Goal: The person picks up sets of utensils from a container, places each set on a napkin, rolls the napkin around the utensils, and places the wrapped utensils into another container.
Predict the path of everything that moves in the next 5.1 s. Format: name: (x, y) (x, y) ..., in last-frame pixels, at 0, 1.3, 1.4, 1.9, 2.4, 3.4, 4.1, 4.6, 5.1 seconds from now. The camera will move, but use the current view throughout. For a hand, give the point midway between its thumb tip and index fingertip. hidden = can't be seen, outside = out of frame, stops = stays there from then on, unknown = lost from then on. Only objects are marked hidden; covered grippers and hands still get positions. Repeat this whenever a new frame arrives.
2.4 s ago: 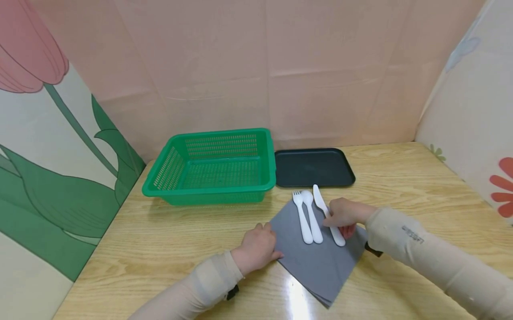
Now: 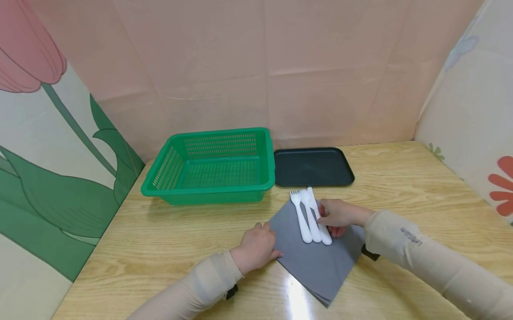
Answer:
gray cloth napkin: (315, 246) (315, 246) (315, 246) (315, 246) (315, 247) (314, 245) (312, 245) (312, 244) (311, 236)
left hand: (284, 251) (294, 247) (294, 250) (295, 262) (296, 263) (296, 263) (292, 247) (288, 248) (291, 242)
right hand: (328, 220) (348, 239) (349, 243) (355, 263) (355, 263) (352, 251) (351, 250) (356, 244) (352, 238)

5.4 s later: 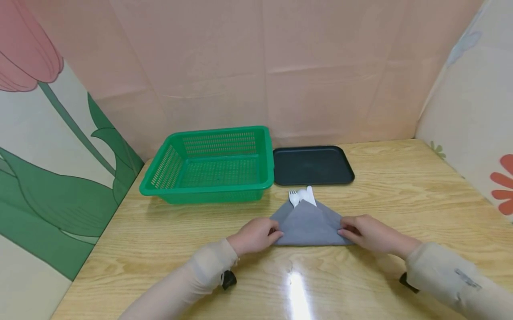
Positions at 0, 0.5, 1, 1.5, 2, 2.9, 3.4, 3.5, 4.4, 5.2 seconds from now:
left hand: (288, 238) (288, 233) (288, 233) (287, 232) (286, 232) (287, 231) (299, 229) (300, 230) (306, 237) (305, 235)
right hand: (350, 235) (350, 235) (349, 234) (348, 235) (348, 234) (348, 235) (342, 232) (341, 232) (332, 230) (337, 233)

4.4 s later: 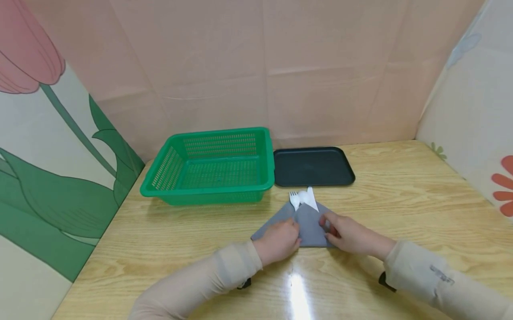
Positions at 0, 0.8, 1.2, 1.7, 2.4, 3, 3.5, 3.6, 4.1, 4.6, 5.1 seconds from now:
left hand: (306, 238) (306, 236) (322, 234) stops
right hand: (332, 231) (338, 234) (337, 235) (338, 234) (339, 237) (341, 231) (346, 228) (346, 229) (345, 234) (345, 225) (338, 230)

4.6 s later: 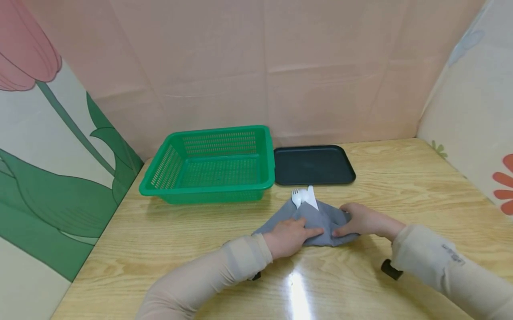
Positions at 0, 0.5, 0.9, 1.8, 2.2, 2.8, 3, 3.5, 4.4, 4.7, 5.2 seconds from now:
left hand: (323, 235) (323, 235) (323, 235) (323, 236) (321, 237) (316, 233) (316, 233) (314, 236) (307, 238) stops
right hand: (345, 224) (340, 229) (336, 231) (334, 231) (334, 233) (335, 233) (331, 230) (325, 220) (320, 236) stops

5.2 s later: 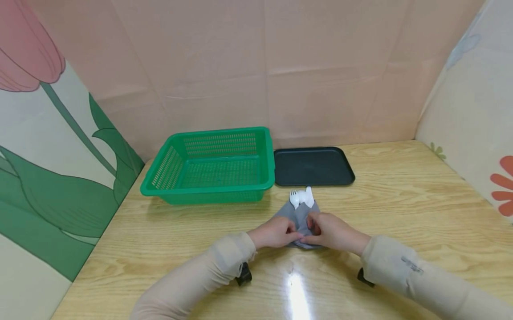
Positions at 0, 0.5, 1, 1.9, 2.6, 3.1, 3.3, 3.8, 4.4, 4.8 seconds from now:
gray cloth napkin: (302, 224) (302, 223) (301, 226) (300, 232) (299, 219) (298, 219) (294, 226) stops
left hand: (306, 239) (302, 239) (306, 237) (308, 236) (308, 238) (305, 236) (294, 228) (278, 230) (274, 236) (276, 235)

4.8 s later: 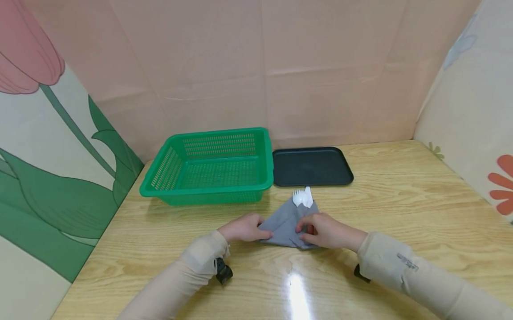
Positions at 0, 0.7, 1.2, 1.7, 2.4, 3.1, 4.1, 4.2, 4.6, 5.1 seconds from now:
gray cloth napkin: (291, 226) (291, 224) (294, 222) (299, 223) (306, 221) (307, 221) (315, 223) (316, 224) stops
left hand: (275, 235) (284, 232) (298, 229) (308, 228) (317, 229) (321, 231) (323, 226) (323, 229) stops
right hand: (309, 236) (309, 236) (309, 236) (313, 234) (316, 222) (316, 220) (325, 212) (326, 211) (328, 214) (336, 228)

